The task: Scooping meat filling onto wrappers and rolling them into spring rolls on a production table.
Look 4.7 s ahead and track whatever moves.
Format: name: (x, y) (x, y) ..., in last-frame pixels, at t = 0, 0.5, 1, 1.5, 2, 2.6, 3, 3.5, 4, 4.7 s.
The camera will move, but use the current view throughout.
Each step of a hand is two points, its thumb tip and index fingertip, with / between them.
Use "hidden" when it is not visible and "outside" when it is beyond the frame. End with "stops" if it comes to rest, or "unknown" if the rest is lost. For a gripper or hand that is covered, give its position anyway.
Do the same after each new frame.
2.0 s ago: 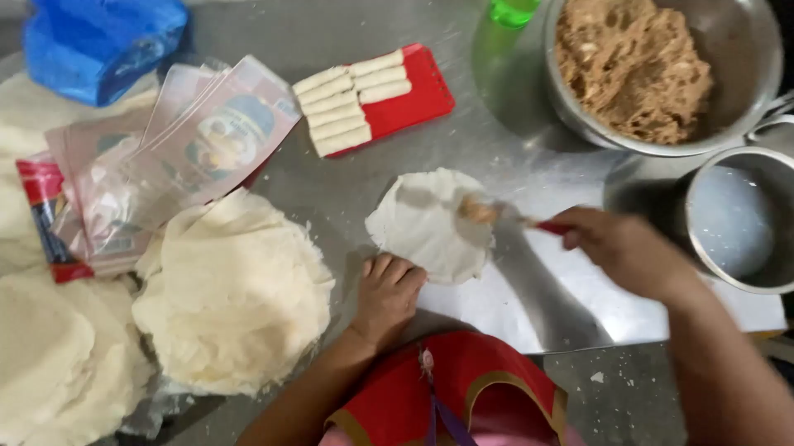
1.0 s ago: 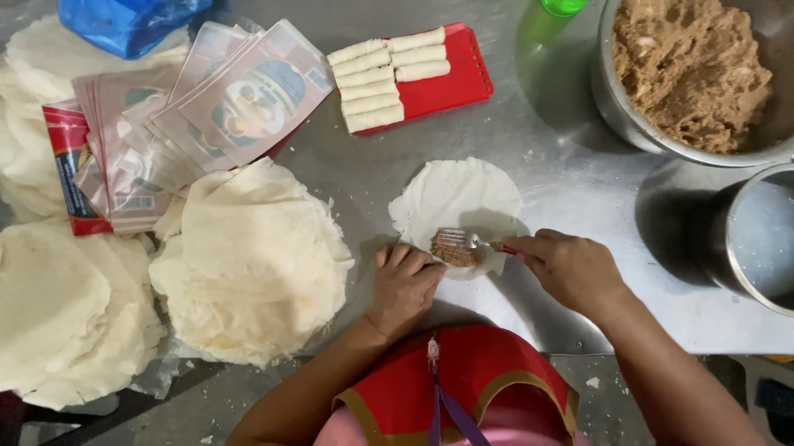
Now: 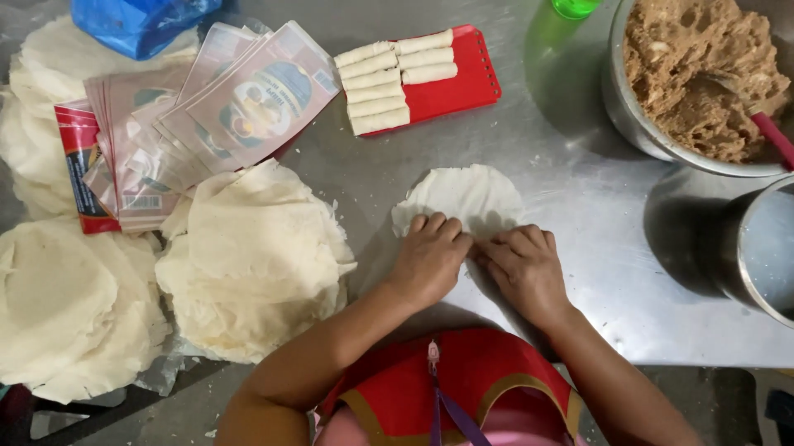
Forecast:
thin pale spring roll wrapper: (459, 211) (453, 222) (445, 224) (448, 225) (459, 227) (458, 246) (448, 252) (451, 251) (452, 238) (456, 238)
left hand: (460, 249)/(461, 250) (467, 264)/(472, 262) (401, 255)/(403, 236) (415, 253)/(426, 229) (451, 266)/(472, 253) (446, 281)/(468, 274) (442, 288)/(465, 275) (436, 281)/(444, 275) (454, 270)/(456, 261) (446, 246)/(453, 237)
right hand: (487, 258)/(482, 247) (493, 260)/(492, 249) (475, 258)/(471, 252) (658, 251)/(694, 228) (695, 272)/(717, 301) (492, 282)/(488, 236) (443, 251)/(433, 219) (468, 293)/(466, 275) (464, 252)/(469, 234) (452, 251)/(457, 231)

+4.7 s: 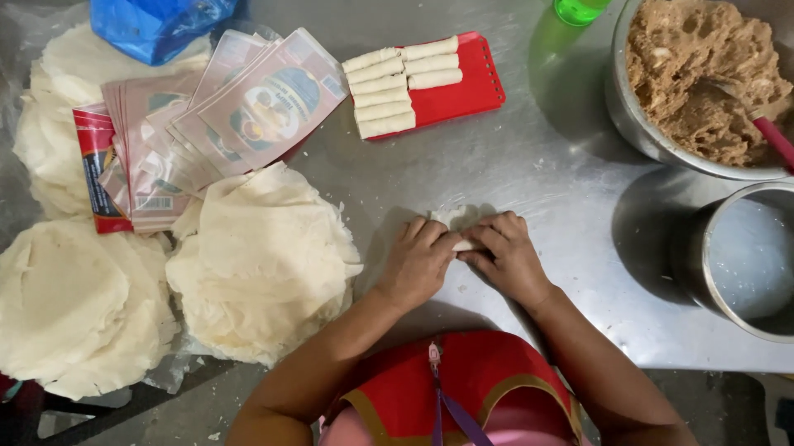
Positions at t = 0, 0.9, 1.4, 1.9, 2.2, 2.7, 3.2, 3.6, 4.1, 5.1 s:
thin pale spring roll wrapper: (463, 240) (459, 225) (463, 212) (456, 196) (444, 100) (437, 86) stops
thin pale spring roll wrapper: hidden hidden hidden hidden hidden hidden (254, 222) (384, 255) (440, 233) (457, 221)
left hand: (453, 249)/(460, 240) (468, 271)/(458, 221) (445, 221)/(455, 198) (448, 204)/(454, 186) (427, 175)/(401, 128) (431, 195)/(413, 144) (326, 237)/(331, 238) (372, 216)/(371, 202) (390, 184)/(377, 144) (427, 187)/(430, 189)
right hand: (459, 254)/(464, 234) (468, 209)/(474, 212) (496, 197)/(478, 203) (460, 202)/(458, 186) (457, 108)/(463, 91) (452, 90)/(466, 64) (421, 215)/(416, 185) (440, 238)/(438, 225) (510, 185)/(498, 199) (766, 136)/(772, 130)

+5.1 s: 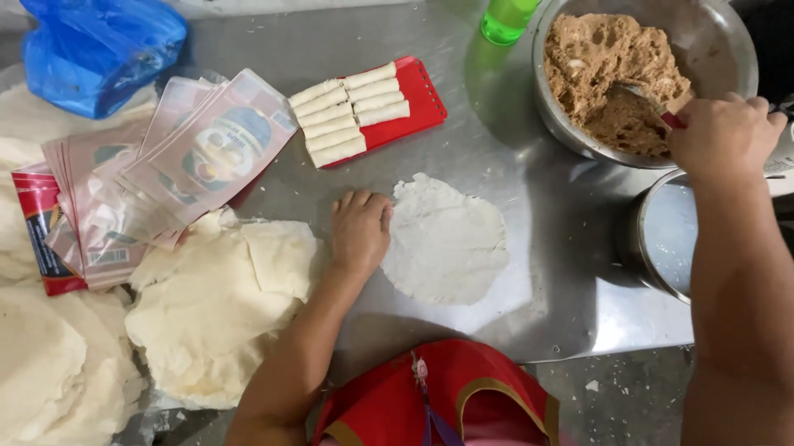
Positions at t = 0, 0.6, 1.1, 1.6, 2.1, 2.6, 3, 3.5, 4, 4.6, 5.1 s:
metal fork with red handle: (667, 116) (648, 113) (521, 225) (454, 278) (453, 272) (461, 251) (640, 132) (628, 127) stops
thin pale spring roll wrapper: (443, 240) (443, 240) (443, 240) (443, 240) (443, 240) (443, 240) (436, 234) (426, 233) (429, 237) (421, 249) (433, 249)
left hand: (385, 210)/(388, 212) (433, 298)/(445, 279) (417, 307)/(418, 302) (399, 297)/(405, 301) (398, 293)/(403, 304) (405, 294)/(402, 302) (415, 245)/(418, 236) (431, 274)/(434, 273) (440, 270)/(447, 264) (407, 309)/(410, 279) (421, 290)/(442, 269)
right hand: (680, 130)/(685, 124) (667, 133)/(637, 108) (563, 241)/(539, 225) (489, 288)/(464, 275) (477, 276)/(456, 269) (494, 265)/(471, 256) (649, 159)/(652, 130) (456, 280)/(453, 275) (464, 274)/(469, 265) (451, 286)/(446, 272) (613, 268)/(647, 232)

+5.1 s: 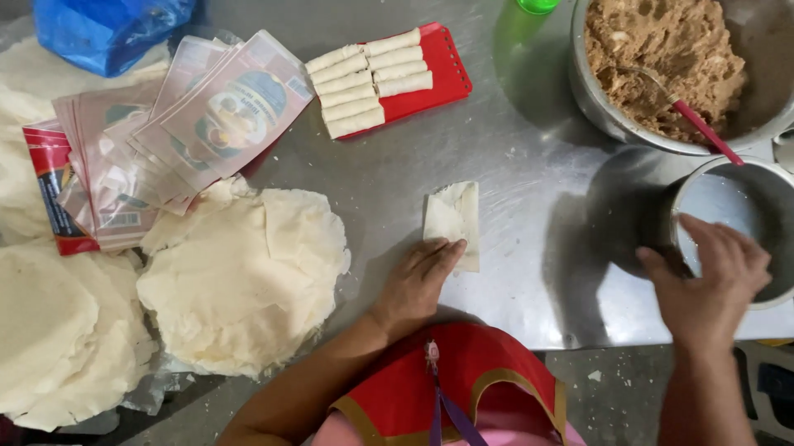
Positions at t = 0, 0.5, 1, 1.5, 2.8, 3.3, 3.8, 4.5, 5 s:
thin pale spring roll wrapper: (452, 227) (452, 229) (448, 228) (454, 227) (462, 217) (462, 214) (465, 199) (471, 187) (452, 172)
left hand: (438, 268)/(461, 247) (443, 266)/(466, 252) (443, 265)/(467, 248) (446, 261)/(453, 245) (454, 232)/(458, 225) (451, 212)/(452, 213) (467, 255)/(464, 211) (457, 198)/(467, 176) (449, 186)/(450, 150)
right hand: (641, 256)/(682, 220) (583, 252)/(603, 219) (450, 239)/(436, 206) (463, 276)/(463, 247) (458, 237)/(466, 218) (467, 214)/(469, 206) (471, 198)/(475, 196) (491, 186)/(470, 182) (468, 178)/(467, 162)

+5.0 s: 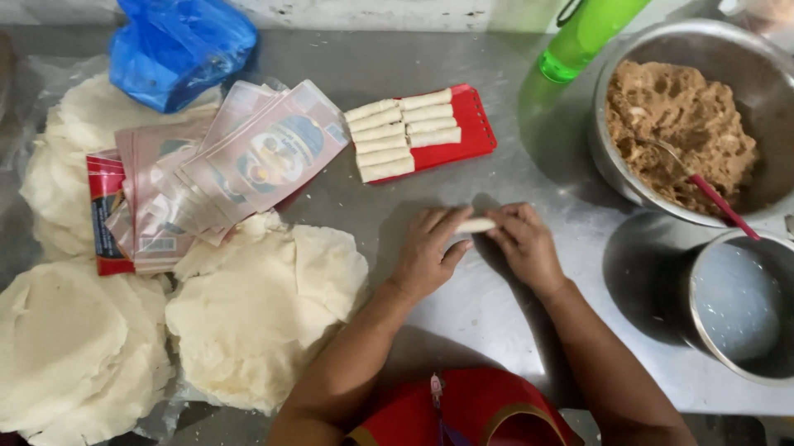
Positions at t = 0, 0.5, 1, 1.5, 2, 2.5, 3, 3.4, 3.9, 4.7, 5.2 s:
metal fork with red handle: (692, 176) (692, 176) (692, 176) (692, 176) (692, 176) (692, 176) (689, 167) (692, 194) (504, 293) (500, 288) (502, 283)
thin pale spring roll wrapper: (475, 225) (439, 149) (435, 137) stops
thin pale spring roll wrapper: hidden hidden hidden (382, 270) (445, 282) (471, 260) stops
left hand: (472, 239)/(476, 206) (454, 228)/(440, 185) (446, 266)/(443, 213) (375, 283)/(373, 271) (438, 284)/(429, 254) (445, 303)/(448, 307) (437, 311)/(449, 315) (436, 307)/(449, 309) (444, 309)/(452, 310) (441, 308)/(447, 313) (439, 307)/(444, 316)
right hand: (488, 230)/(488, 215) (447, 158)/(458, 135) (439, 147)/(464, 106) (428, 281)/(423, 216) (453, 263)/(457, 260) (538, 282)/(540, 266) (710, 184)/(710, 176) (715, 203)/(696, 191) (523, 307)/(506, 288) (529, 294)/(510, 281) (526, 298)/(511, 278)

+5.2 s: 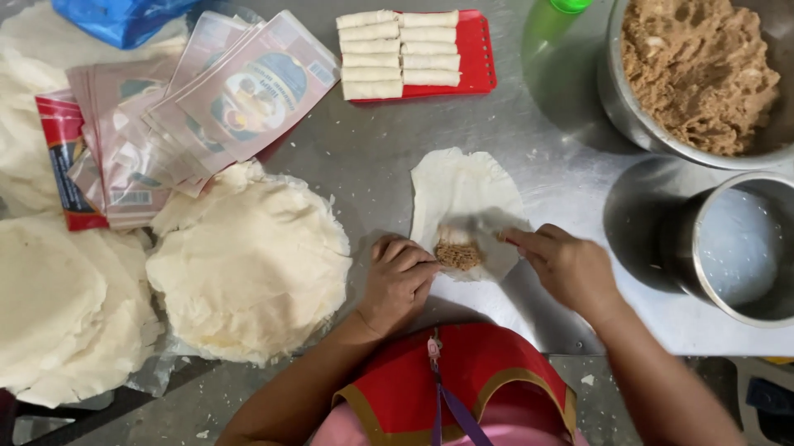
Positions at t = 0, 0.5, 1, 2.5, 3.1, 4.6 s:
metal fork with red handle: (499, 235) (742, 132) (717, 119) stops
left hand: (434, 261)/(439, 270) (446, 218)/(450, 221) (465, 254)/(467, 253) (450, 245)/(464, 237) (444, 258)/(464, 232) (461, 233)/(464, 229)
right hand: (523, 251)/(508, 230) (759, 165)/(774, 118) (486, 256)/(482, 251) (469, 261)/(467, 250) (659, 273)/(691, 275) (472, 228)/(480, 207)

